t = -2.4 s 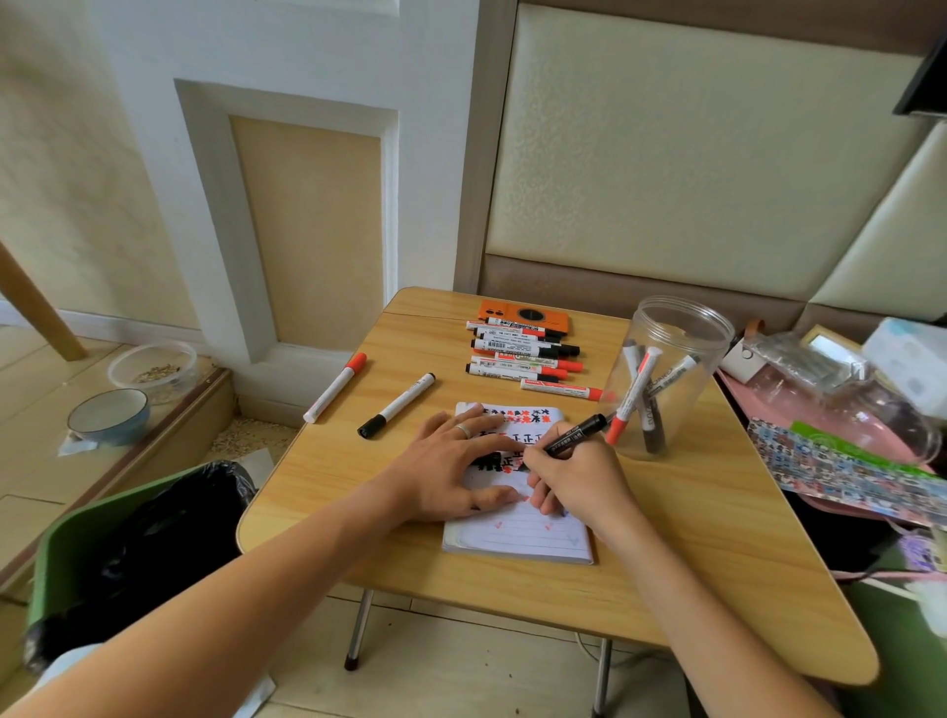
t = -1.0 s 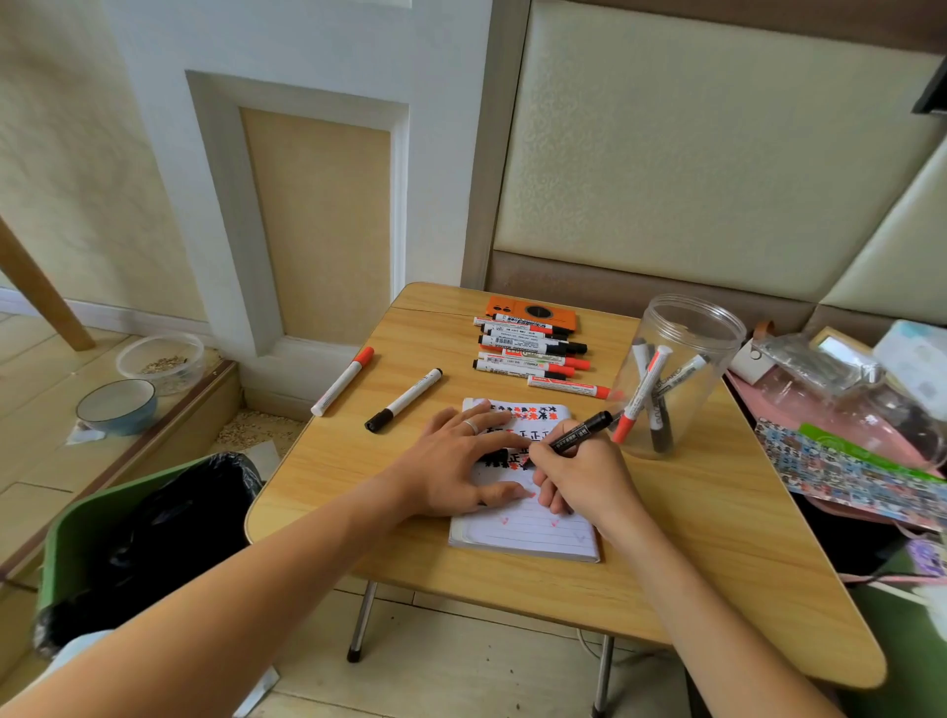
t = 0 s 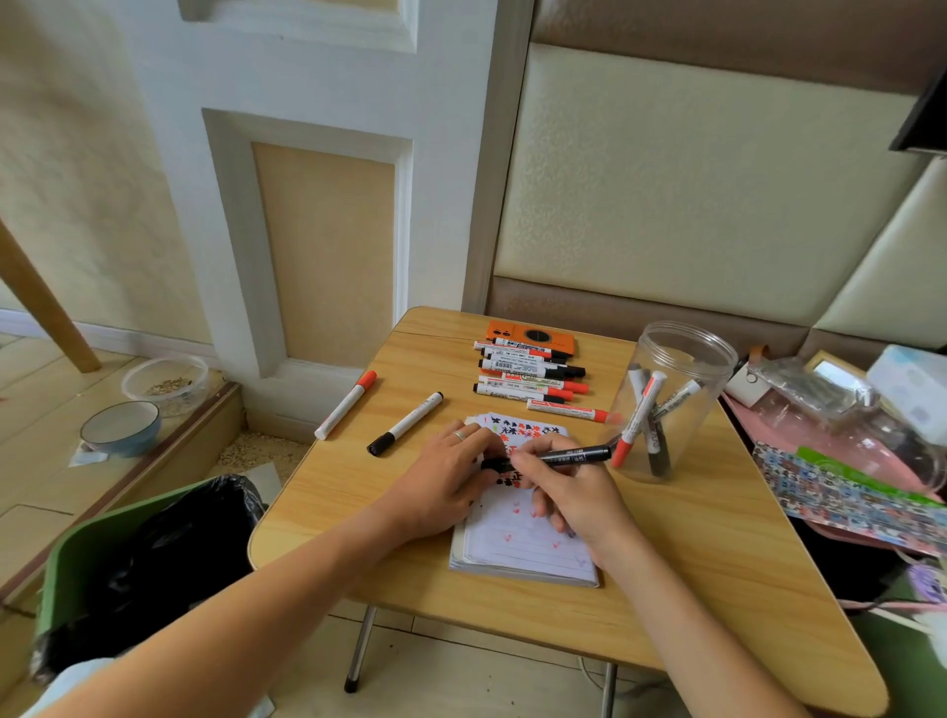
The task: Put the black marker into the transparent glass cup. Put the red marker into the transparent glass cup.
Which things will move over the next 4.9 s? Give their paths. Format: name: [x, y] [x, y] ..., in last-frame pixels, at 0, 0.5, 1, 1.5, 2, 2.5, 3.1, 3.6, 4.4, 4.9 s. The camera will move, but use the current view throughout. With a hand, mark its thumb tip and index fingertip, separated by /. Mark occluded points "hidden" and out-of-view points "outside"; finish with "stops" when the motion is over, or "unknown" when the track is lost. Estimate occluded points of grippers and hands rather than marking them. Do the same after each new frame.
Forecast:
all-black marker: [559, 457] [535, 455] [507, 460] [511, 461] [526, 452] [731, 277] [638, 423] [659, 424] stops
white marker with red cap: [567, 410] [567, 410] [567, 410] [567, 410] [567, 410] [567, 410] [567, 410] [567, 410] [540, 378] [553, 443]
left hand: [492, 469]/[501, 460] [501, 464]/[508, 453] [505, 466]/[513, 447] [507, 461]/[508, 455] [512, 479]/[504, 446] [509, 476]/[503, 446] [509, 479]/[503, 449] [495, 475]/[498, 446] [500, 478]/[499, 438] [501, 457]/[501, 451]
right hand: [515, 455]/[518, 462] [543, 443]/[547, 449] [522, 448]/[527, 467] [527, 442]/[529, 472] [543, 438]/[547, 442] [755, 264]/[764, 245] [630, 335]/[647, 375] [578, 368]/[568, 359] [535, 395]/[543, 375] [570, 424]/[565, 435]

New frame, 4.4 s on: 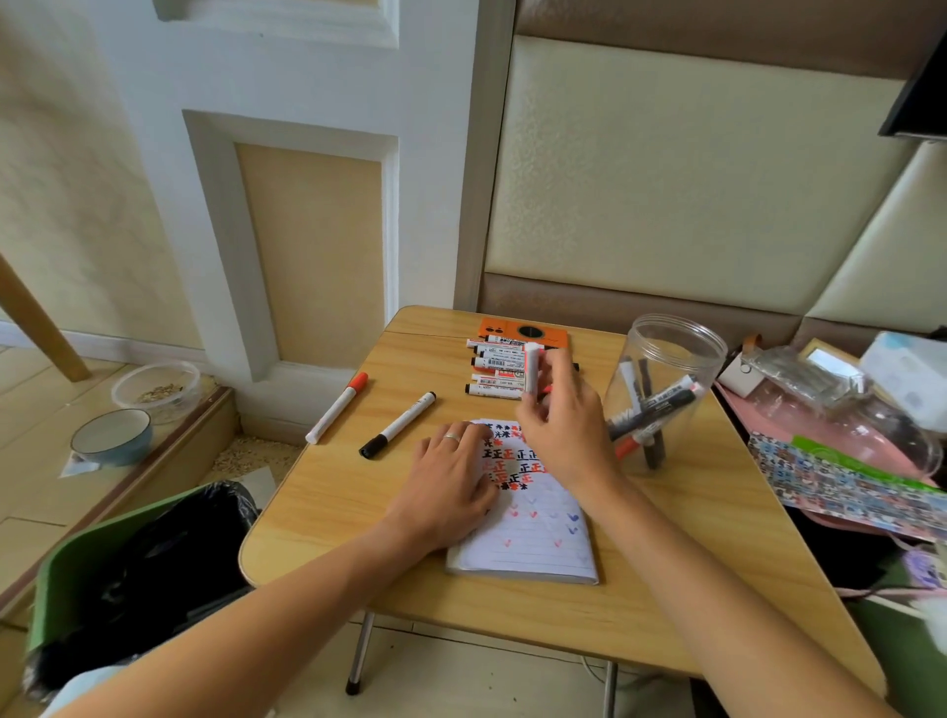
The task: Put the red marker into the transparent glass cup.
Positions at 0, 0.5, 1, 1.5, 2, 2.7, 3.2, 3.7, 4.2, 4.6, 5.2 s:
white marker with red cap: [531, 376] [546, 441] [518, 458] [527, 454] [536, 450] [594, 427] [579, 463] stops
left hand: [494, 477]/[493, 437] [495, 456]/[495, 450] [505, 460]/[493, 475] [498, 448]/[484, 469] [498, 469]/[490, 456] [527, 510]/[523, 453] [531, 516]/[526, 461] stops
right hand: [527, 393]/[535, 373] [564, 421]/[559, 432] [506, 477]/[510, 464] [490, 470]/[503, 459] [540, 453]/[527, 428] [555, 433]/[555, 432] [543, 469]/[549, 476] [543, 469]/[548, 485] [542, 469]/[547, 486] [540, 464]/[544, 482] [544, 467]/[546, 490]

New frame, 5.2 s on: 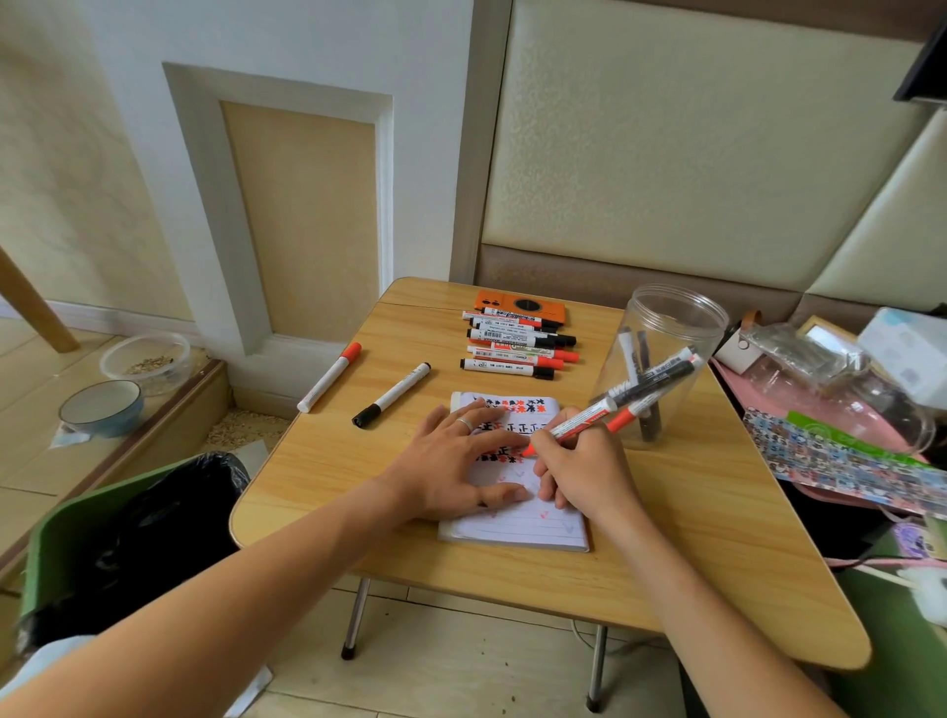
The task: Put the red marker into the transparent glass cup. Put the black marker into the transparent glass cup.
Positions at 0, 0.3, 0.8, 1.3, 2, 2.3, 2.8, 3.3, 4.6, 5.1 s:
white marker with red cap: [571, 426] [566, 430] [567, 421] [539, 427] [506, 432] [503, 432] [521, 411] [671, 311] [647, 376] [647, 376]
white marker with black cap: [392, 394] [392, 394] [392, 394] [392, 394] [392, 394] [392, 394] [392, 394] [392, 394] [412, 381] [431, 377]
white marker with red cap: [330, 376] [330, 376] [330, 376] [330, 376] [330, 376] [330, 376] [330, 376] [330, 376] [406, 366] [428, 363]
left hand: [523, 486]/[523, 434] [523, 485]/[524, 419] [475, 436]/[484, 426] [491, 438]/[496, 431] [502, 450]/[509, 418] [499, 439]/[502, 419] [498, 447]/[496, 412] [495, 456]/[495, 426] [395, 388]/[400, 367] [414, 382]/[428, 362]
right hand: [539, 437]/[541, 460] [534, 442]/[536, 463] [528, 422]/[532, 432] [531, 396]/[511, 419] [525, 415]/[528, 427] [520, 414]/[526, 429] [542, 391]/[546, 393] [699, 278]/[696, 268] [511, 425]/[505, 421] [510, 423]/[503, 418]

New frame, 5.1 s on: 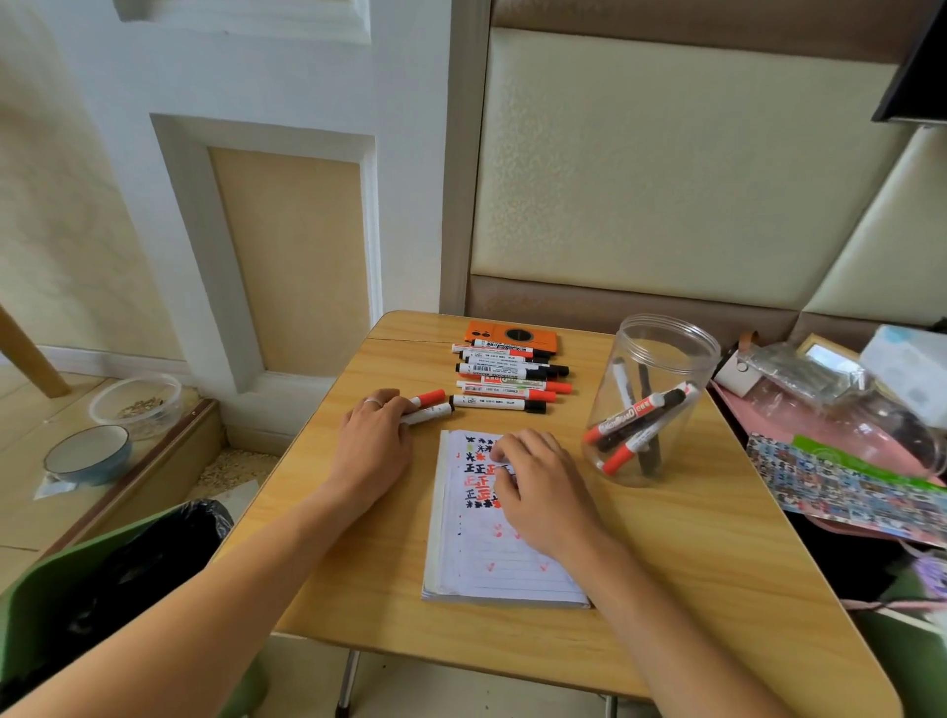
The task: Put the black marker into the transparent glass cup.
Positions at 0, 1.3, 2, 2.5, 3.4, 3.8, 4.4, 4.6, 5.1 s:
white marker with black cap: [416, 417] [483, 473] [475, 467] [497, 456] [585, 453] [567, 468] stops
white marker with red cap: [413, 403] [394, 409] stops
left hand: [400, 422]/[415, 400] [472, 463]/[466, 477] [470, 445]/[455, 474] [460, 441]/[444, 454] [508, 529]/[508, 446] [508, 524]/[502, 475] [518, 533]/[509, 467] stops
right hand: [500, 464]/[493, 459] [480, 484]/[478, 466] [465, 469]/[470, 455] [505, 454]/[504, 479] [551, 448]/[547, 455] [523, 470]/[527, 477] [529, 481]/[537, 487] stops

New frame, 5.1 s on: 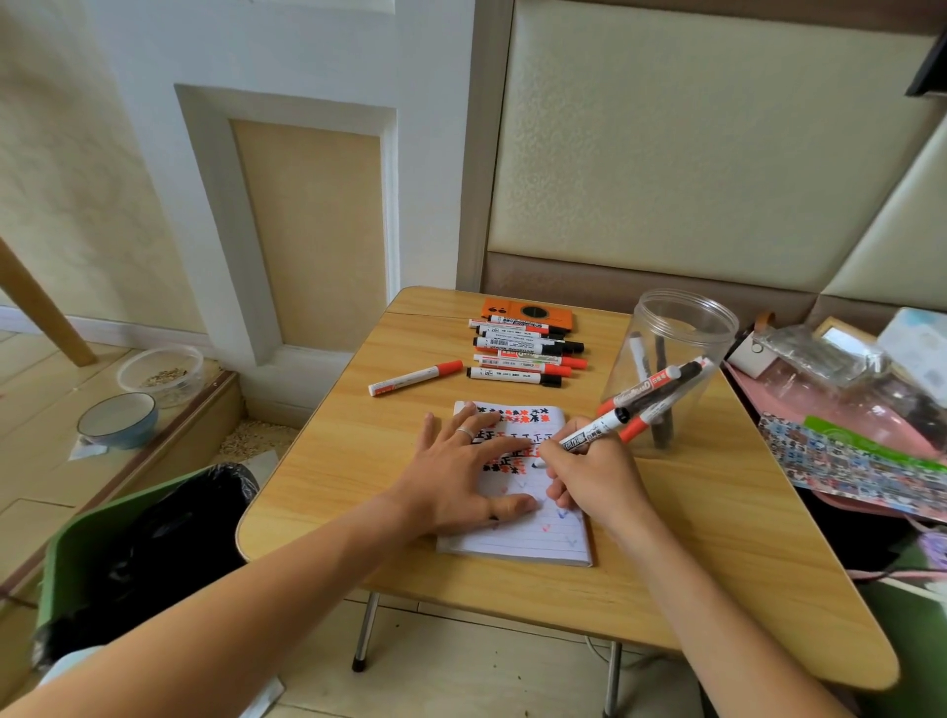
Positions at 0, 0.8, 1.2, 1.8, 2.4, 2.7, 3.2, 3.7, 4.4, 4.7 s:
white marker with black cap: [586, 434] [586, 434] [585, 434] [572, 423] [526, 434] [497, 475] [499, 454] [485, 453] [399, 422] [389, 415]
left hand: [534, 497]/[525, 434] [534, 497]/[526, 434] [503, 465]/[498, 432] [475, 448]/[487, 428] [483, 443]/[490, 436] [519, 474]/[515, 447] [519, 466]/[513, 438] [508, 456]/[499, 445] [412, 425]/[406, 411] [416, 418]/[403, 411]
right hand: [546, 447]/[550, 455] [547, 448]/[553, 459] [543, 450]/[549, 462] [520, 416]/[520, 428] [565, 405]/[558, 418] [517, 425]/[498, 442] [543, 412]/[524, 435] [527, 419]/[515, 444] [491, 447]/[499, 429] [483, 449]/[491, 436]

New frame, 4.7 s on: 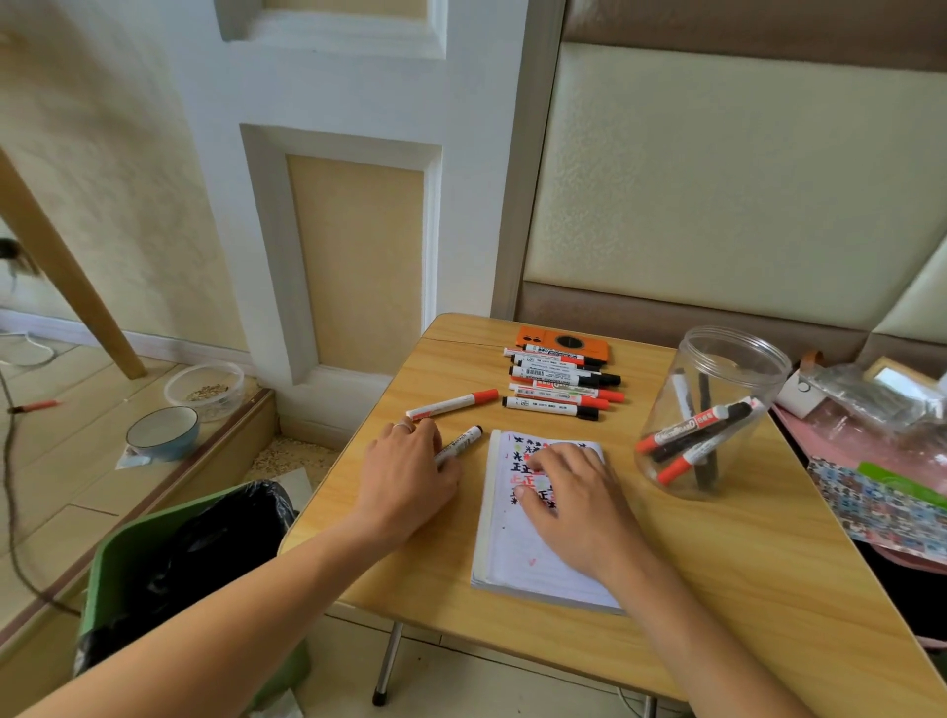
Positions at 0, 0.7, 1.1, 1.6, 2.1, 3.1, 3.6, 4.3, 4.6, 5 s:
white marker with black cap: [550, 407] [541, 404] [536, 393] [576, 444] [596, 477] [548, 476] [552, 481] [611, 484] [653, 455] [651, 477]
left hand: [453, 447]/[440, 439] [482, 440]/[464, 425] [483, 437]/[467, 415] [522, 465]/[527, 452] [545, 495]/[547, 483] [542, 468]/[538, 485] [536, 470]/[536, 482] [524, 504]/[539, 480] [570, 516]/[576, 468] [563, 520]/[574, 475]
right hand: [521, 483]/[528, 468] [556, 403]/[549, 389] [548, 401]/[544, 387] [571, 458]/[575, 455] [613, 461]/[644, 448] [545, 481]/[546, 482] [544, 484]/[543, 473] [617, 466]/[595, 448] [618, 458]/[615, 437] [602, 472]/[605, 472]

